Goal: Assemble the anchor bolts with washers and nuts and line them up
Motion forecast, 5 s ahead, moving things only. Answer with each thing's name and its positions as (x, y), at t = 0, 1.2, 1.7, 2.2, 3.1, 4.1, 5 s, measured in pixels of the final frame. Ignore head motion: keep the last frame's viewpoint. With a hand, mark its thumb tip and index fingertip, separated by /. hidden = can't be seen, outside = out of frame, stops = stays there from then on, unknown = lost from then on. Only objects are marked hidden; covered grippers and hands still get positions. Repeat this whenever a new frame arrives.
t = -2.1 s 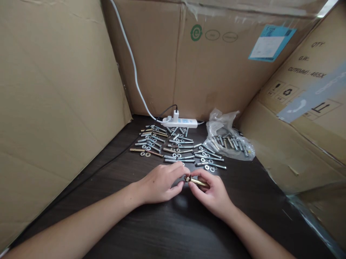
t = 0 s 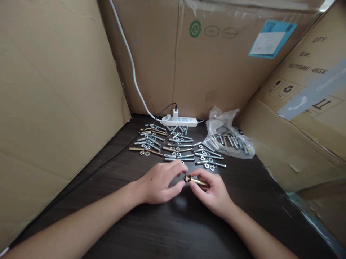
gold hex nut: (187, 178) (186, 178) (185, 180) (186, 178) (185, 177) (185, 176) (177, 173)
left hand: (183, 183)/(185, 178) (184, 185)/(186, 181) (185, 179)/(178, 186) (184, 183)/(184, 180) (183, 182)/(186, 179) (183, 184)/(188, 179) (181, 176)/(177, 178)

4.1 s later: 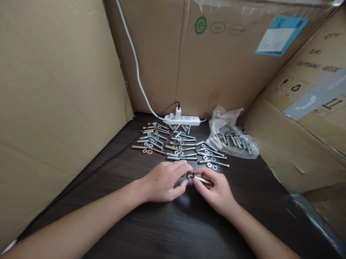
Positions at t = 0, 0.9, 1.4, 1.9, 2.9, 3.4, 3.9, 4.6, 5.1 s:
gold threaded bolt: (200, 179) (200, 179) (197, 178) (196, 178) (196, 177) (197, 176) (195, 170) (189, 168) (190, 165)
gold anchor sleeve: (202, 180) (202, 179) (199, 179) (198, 178) (196, 178) (184, 173) (170, 165) (173, 167) (177, 166)
gold hex nut: (188, 175) (179, 171) (178, 176) stops
gold flat washer: (193, 176) (192, 175) (188, 175) (185, 178) stops
left hand: (185, 182)/(191, 178) (183, 175)/(180, 176) (179, 180)/(179, 178) (178, 181)/(180, 179) (186, 181)/(188, 175) (177, 175)/(176, 174) (166, 165)/(163, 166) (172, 165)/(171, 167) (174, 164)/(172, 166)
right hand: (193, 180)/(193, 180) (192, 180)/(191, 178) (190, 181)/(187, 175) (191, 180)/(190, 178) (194, 179)/(191, 182) (197, 177)/(197, 182) (200, 173)/(196, 170) (200, 172)/(193, 168) (197, 175)/(191, 173)

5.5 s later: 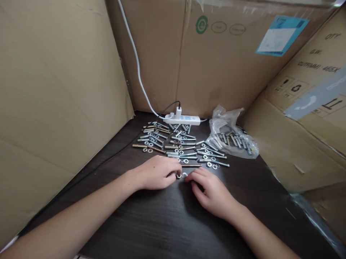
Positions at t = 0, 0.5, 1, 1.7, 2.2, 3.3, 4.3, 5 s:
gold hex nut: (179, 176) (178, 169) (177, 169) (178, 169) hidden hidden hidden hidden
gold flat washer: (185, 176) (183, 169) (183, 168) (183, 168) (183, 168) (183, 168) hidden hidden
silver anchor bolt with nut: hidden hidden hidden hidden hidden (232, 141) (190, 167) (194, 174)
left hand: (175, 173)/(179, 177) (174, 169)/(179, 172) (174, 168)/(181, 171) (175, 168)/(180, 172) (176, 170)/(180, 174) (176, 169)/(182, 171) (179, 168)/(183, 164) (187, 176)/(189, 174)
right hand: (195, 184)/(186, 185) (192, 185)/(183, 175) (193, 182)/(185, 175) (225, 154)/(220, 153) (231, 150)/(224, 147) (232, 140)/(232, 145) (197, 170)/(198, 171) (190, 177)/(185, 174)

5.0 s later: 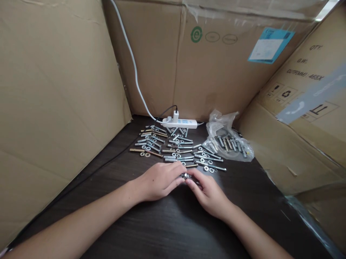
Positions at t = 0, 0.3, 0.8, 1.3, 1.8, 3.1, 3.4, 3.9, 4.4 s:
left hand: (184, 181)/(186, 178) (184, 179)/(179, 184) (182, 184)/(186, 181) (186, 182)/(182, 185) (182, 186)/(185, 182) (184, 189)/(186, 185) (186, 186)/(183, 187) (184, 187)/(186, 185) (185, 186)/(185, 184)
right hand: (187, 182)/(182, 178) (185, 186)/(182, 185) (188, 186)/(185, 184) (188, 189)/(187, 188) stops

